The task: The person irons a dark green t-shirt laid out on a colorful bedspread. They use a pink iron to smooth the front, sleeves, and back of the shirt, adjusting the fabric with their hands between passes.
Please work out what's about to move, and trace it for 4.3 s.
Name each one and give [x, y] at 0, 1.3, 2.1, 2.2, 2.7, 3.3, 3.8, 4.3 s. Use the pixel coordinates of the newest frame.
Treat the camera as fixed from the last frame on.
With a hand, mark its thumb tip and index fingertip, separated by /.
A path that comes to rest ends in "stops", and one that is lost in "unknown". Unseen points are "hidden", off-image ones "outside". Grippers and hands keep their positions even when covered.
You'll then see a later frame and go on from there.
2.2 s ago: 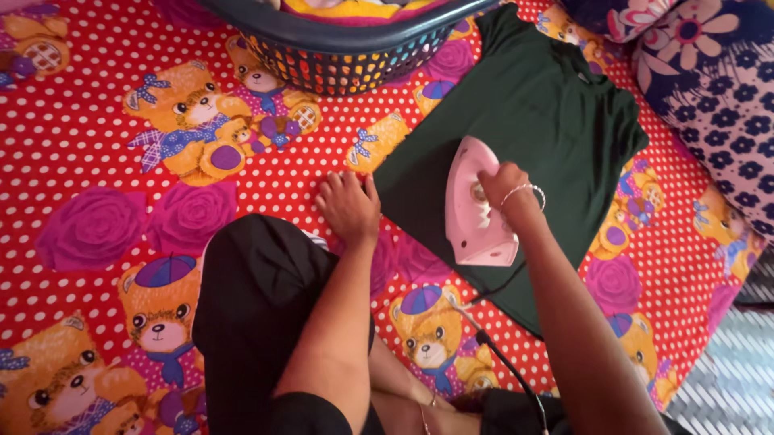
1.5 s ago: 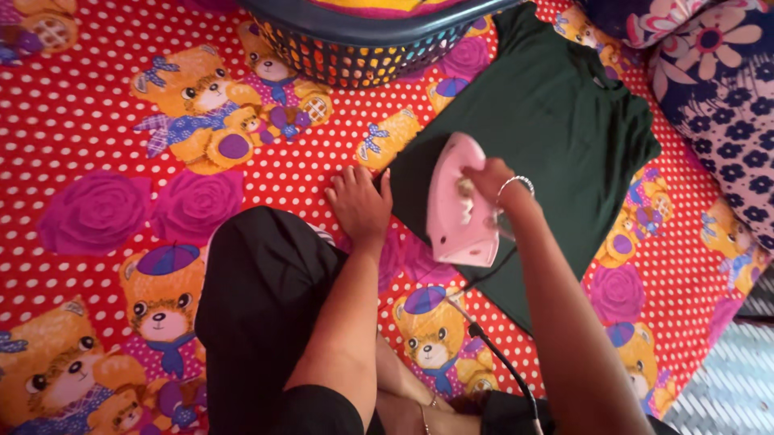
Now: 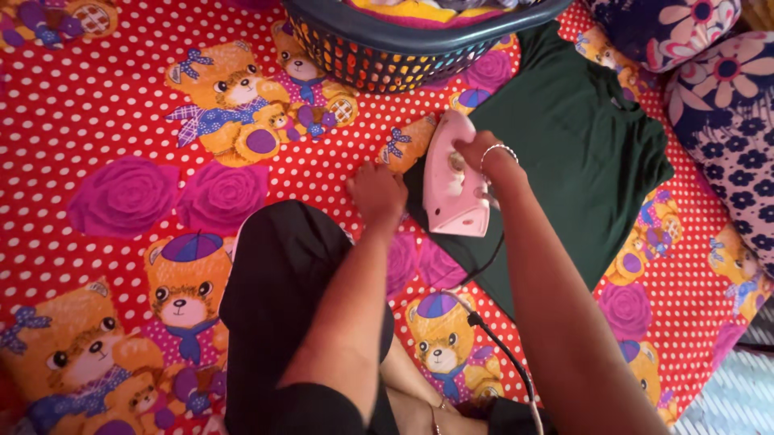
pink clothes iron: [455, 176] [426, 212] [419, 201] [423, 187] [600, 251] [627, 335] [543, 299] [604, 371]
dark green t-shirt: [550, 157] [551, 167] [549, 168] [552, 171] [531, 175] [539, 185] [543, 180] [543, 191]
left hand: [398, 171]/[385, 173] [387, 183]/[377, 155] [382, 179]/[373, 170] [384, 181]/[376, 175] [390, 186]/[383, 187] [391, 193]/[380, 191] [389, 197]/[377, 194] [490, 287]/[491, 281]
right hand: [456, 143]/[476, 149] [423, 172]/[444, 177] [417, 161]/[438, 167] [421, 148]/[438, 157] [607, 219]/[620, 226] [615, 322]/[625, 304] [529, 270]/[542, 278] [596, 346]/[610, 346]

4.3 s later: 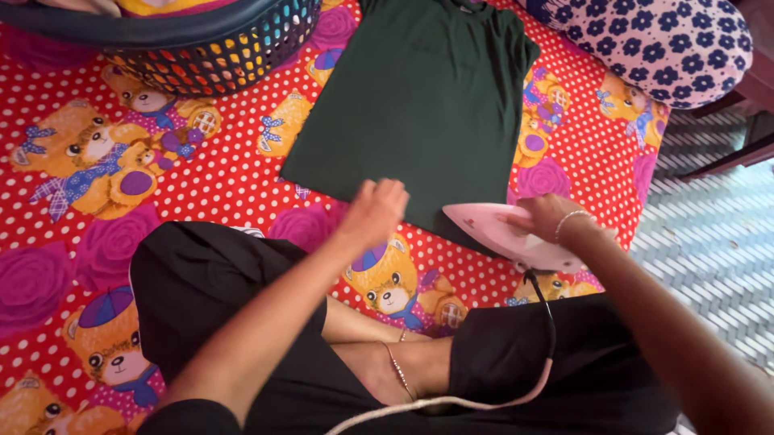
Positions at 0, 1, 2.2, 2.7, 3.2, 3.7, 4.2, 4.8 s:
pink clothes iron: [514, 234] [507, 172] [505, 159] [548, 140] [602, 185] [614, 188] stops
left hand: [395, 211]/[395, 206] [420, 240]/[428, 234] [375, 187]/[360, 156] [373, 184]/[360, 156] [364, 168]/[349, 153] [291, 157]/[273, 152] [289, 160]/[279, 154] [290, 154]/[276, 156]
right hand: [504, 218]/[521, 213] [519, 170]/[510, 173] [514, 158]/[511, 157] [554, 136]/[563, 128] [606, 169]/[631, 162] [498, 275]/[504, 274] [579, 300]/[591, 306] [528, 216]/[530, 221]

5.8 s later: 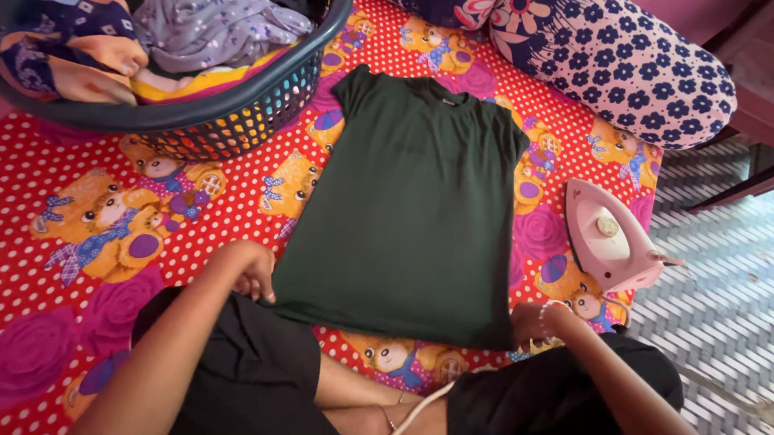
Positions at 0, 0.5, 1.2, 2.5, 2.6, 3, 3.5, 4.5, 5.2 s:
dark green t-shirt: [414, 205] [409, 223] [425, 208] [419, 182] [415, 178] [415, 178] [429, 182] [411, 203] [411, 203]
left hand: [269, 299]/[259, 289] [351, 154]/[324, 133] [345, 97]/[334, 82] [377, 98]/[354, 70] [379, 109]/[361, 79] [346, 179]/[324, 164] [310, 267]/[290, 256] [403, 179]/[389, 153] [355, 192]/[366, 151]
right hand: [520, 345]/[518, 347] [536, 182]/[530, 173] [553, 149]/[561, 148] [513, 122]/[528, 112] [484, 141]/[504, 124] [468, 227]/[472, 201] [489, 319]/[487, 313] [451, 193]/[471, 173] [460, 235]/[461, 197]

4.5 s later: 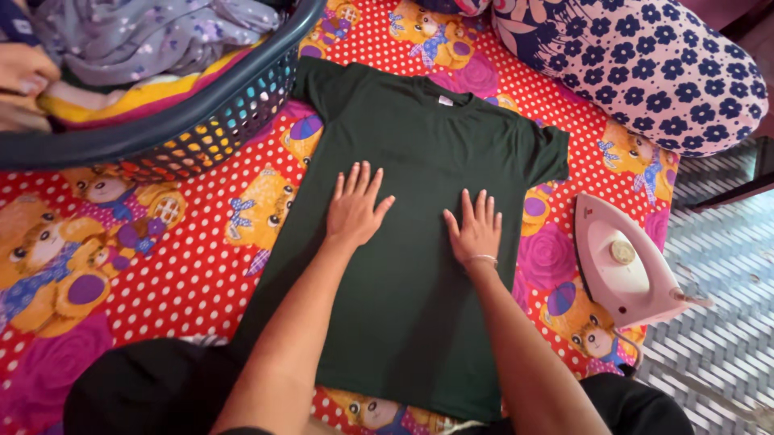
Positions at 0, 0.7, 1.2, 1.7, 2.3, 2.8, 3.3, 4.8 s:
pink clothes iron: [622, 262] [622, 262] [622, 262] [598, 257] [503, 277] [496, 256] [483, 270] [465, 250]
left hand: [393, 197]/[376, 167] [337, 214]/[349, 167] [279, 390]/[351, 348] [452, 374]/[479, 335] [399, 290]/[412, 252] [310, 225]/[286, 193] [300, 229]/[279, 193] [331, 231]/[316, 205]
right hand: [447, 212]/[470, 188] [458, 260]/[459, 216] [485, 413]/[426, 376] [597, 236]/[620, 234] [505, 249]/[514, 254] [504, 223]/[509, 241] [495, 231]/[502, 240] [471, 207]/[478, 227]

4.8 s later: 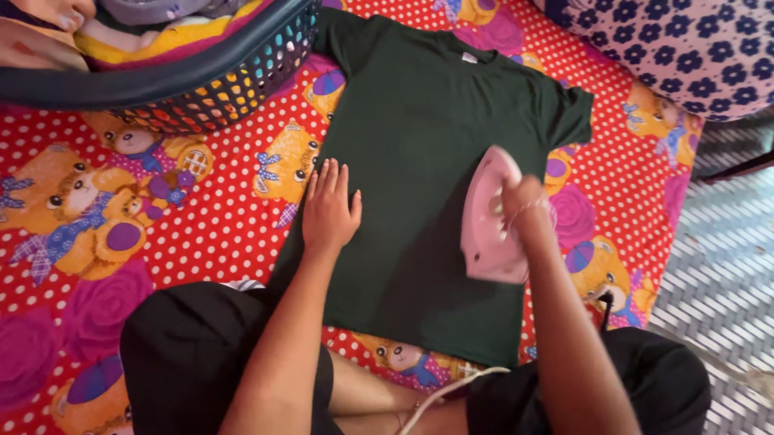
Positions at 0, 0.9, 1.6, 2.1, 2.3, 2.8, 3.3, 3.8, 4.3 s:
pink clothes iron: [495, 217] [459, 236] [443, 253] [431, 155] [434, 197] [453, 207] [477, 234] [504, 187] [522, 269]
left hand: [356, 193]/[342, 165] [355, 194]/[342, 168] [352, 194]/[342, 169] [351, 192]/[342, 167] [349, 194]/[341, 169] [349, 194]/[340, 170] [360, 187]/[347, 173] [415, 196]/[399, 167] [411, 195]/[400, 173]
right hand: [504, 173]/[509, 195] [465, 192]/[477, 212] [446, 215]/[459, 226] [434, 108]/[450, 128] [439, 148]/[457, 165] [462, 160]/[472, 183] [491, 189]/[508, 205] [519, 140]/[529, 155] [535, 227]/[552, 241]

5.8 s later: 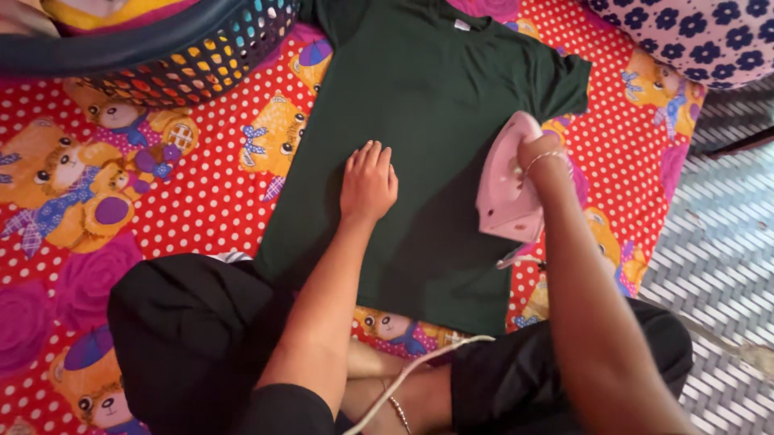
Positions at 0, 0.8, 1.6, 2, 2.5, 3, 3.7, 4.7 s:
pink clothes iron: [512, 179] [507, 176] [508, 160] [497, 191] [494, 176] [492, 174] [491, 160] [480, 192]
left hand: [390, 166]/[387, 147] [402, 164]/[389, 138] [372, 155]/[356, 128] [372, 158]/[356, 132] stops
right hand: [528, 130]/[539, 147] [521, 132]/[519, 159] [524, 112]/[532, 133] [509, 150]/[521, 164] [509, 135]/[521, 147] [504, 133]/[522, 141] [504, 118]/[516, 130] [487, 150]/[498, 170]

